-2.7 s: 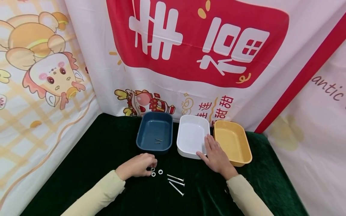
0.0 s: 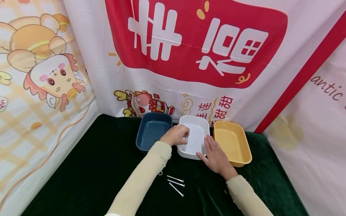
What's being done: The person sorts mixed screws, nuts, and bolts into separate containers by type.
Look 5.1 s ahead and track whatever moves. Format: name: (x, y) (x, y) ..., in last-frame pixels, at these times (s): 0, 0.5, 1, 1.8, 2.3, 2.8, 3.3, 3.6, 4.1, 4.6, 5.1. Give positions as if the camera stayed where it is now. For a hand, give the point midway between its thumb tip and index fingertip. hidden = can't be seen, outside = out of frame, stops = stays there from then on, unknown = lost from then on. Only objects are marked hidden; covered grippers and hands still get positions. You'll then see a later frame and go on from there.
silver hex nut: (186, 138) (193, 143) stops
silver hex nut: (153, 175) (153, 175) (153, 175) (153, 175) (153, 175) (153, 175) (153, 175) (153, 175) (153, 173) (157, 162) (166, 152)
left hand: (184, 140) (183, 137) (178, 139) (157, 165) (150, 174) (151, 177) (152, 177) (151, 177) (151, 174) (155, 164) (165, 153)

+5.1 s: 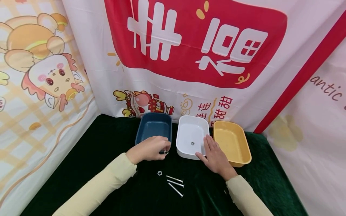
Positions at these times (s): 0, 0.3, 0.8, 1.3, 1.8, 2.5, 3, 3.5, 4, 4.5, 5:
silver hex nut: (166, 152) (170, 146) (176, 140) (182, 138) (185, 147) stops
left hand: (165, 153) (169, 148) (175, 141) (181, 140) (181, 138) (172, 150) (161, 164) (158, 171) (158, 173) (158, 174) (163, 173)

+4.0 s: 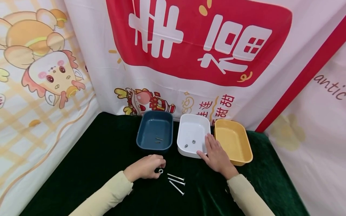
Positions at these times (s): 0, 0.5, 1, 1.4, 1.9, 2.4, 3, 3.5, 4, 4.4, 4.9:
silver hex nut: (161, 171) (161, 171) (165, 170) (174, 161) (184, 145) (188, 136) (187, 136) (182, 145) stops
left hand: (159, 172) (159, 172) (164, 172) (172, 162) (182, 146) (186, 138) (185, 138) (183, 135) (180, 141) (174, 148) (164, 158)

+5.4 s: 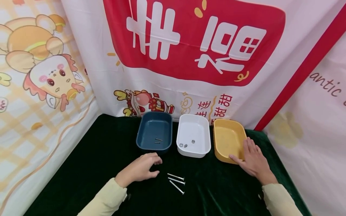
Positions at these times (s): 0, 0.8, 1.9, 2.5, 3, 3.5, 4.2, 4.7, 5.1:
long silver bolt: (176, 176) (176, 176) (176, 176) (179, 171) (192, 163) (207, 153) (221, 145) (226, 143) (224, 149)
left hand: (158, 168) (166, 174) (166, 175) (170, 171) (181, 162) (197, 153) (212, 146) (217, 143) (220, 142)

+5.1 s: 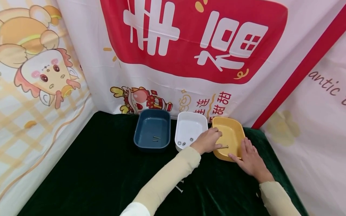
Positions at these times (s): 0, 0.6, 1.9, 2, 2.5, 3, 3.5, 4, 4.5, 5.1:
long silver bolt: (182, 181) (182, 181) (182, 181) (182, 181) (177, 179) (178, 178) (179, 176) (191, 171) (207, 162) (220, 147)
left hand: (219, 140) (201, 140) (166, 176) (166, 177) (167, 177) (168, 176) (169, 175) (180, 170) (196, 161) (209, 147)

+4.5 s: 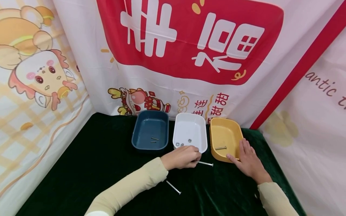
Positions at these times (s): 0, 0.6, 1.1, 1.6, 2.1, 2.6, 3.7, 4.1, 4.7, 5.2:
long silver bolt: (204, 163) (217, 148) (223, 142) (224, 153) hidden hidden hidden hidden hidden hidden
long silver bolt: (174, 187) (174, 187) (174, 187) (174, 187) (174, 187) (174, 187) (174, 187) (173, 188) (175, 186) (179, 181)
left hand: (194, 162) (207, 148) (212, 143) (220, 145) (210, 143) (195, 156) (169, 179) (167, 183) (167, 183) (170, 179)

